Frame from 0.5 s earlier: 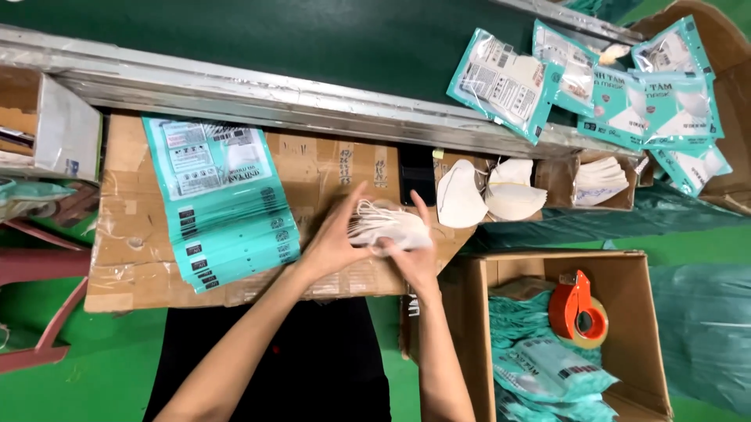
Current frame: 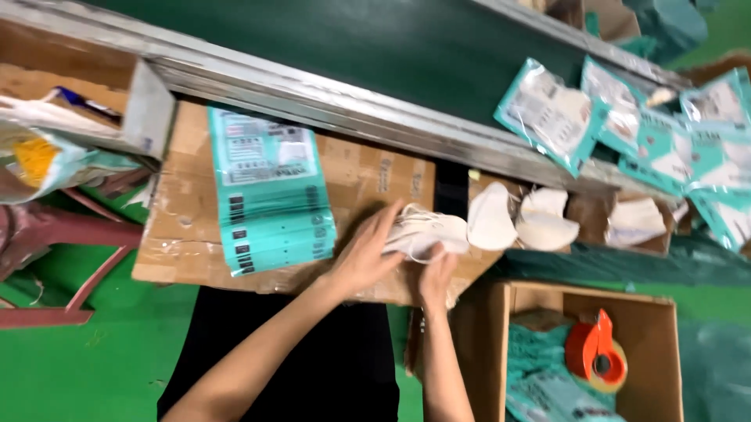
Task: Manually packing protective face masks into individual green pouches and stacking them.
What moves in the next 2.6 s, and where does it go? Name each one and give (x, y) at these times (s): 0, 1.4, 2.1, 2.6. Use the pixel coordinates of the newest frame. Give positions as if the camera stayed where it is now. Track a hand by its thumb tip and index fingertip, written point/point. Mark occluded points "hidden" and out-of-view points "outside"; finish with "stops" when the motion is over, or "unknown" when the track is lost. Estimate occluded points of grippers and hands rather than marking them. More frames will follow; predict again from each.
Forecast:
stack of white face masks: (427, 233) (358, 243) (358, 187) (378, 259)
green printed mask pouch: (269, 168) (358, 165) (354, 177) (379, 252)
left hand: (398, 248)/(395, 199) (308, 220)/(288, 193) (381, 291)/(380, 276) (348, 243)/(353, 223)
right hand: (436, 244)/(430, 236) (378, 218)/(382, 208) (392, 235)/(388, 228) (437, 243)/(471, 219)

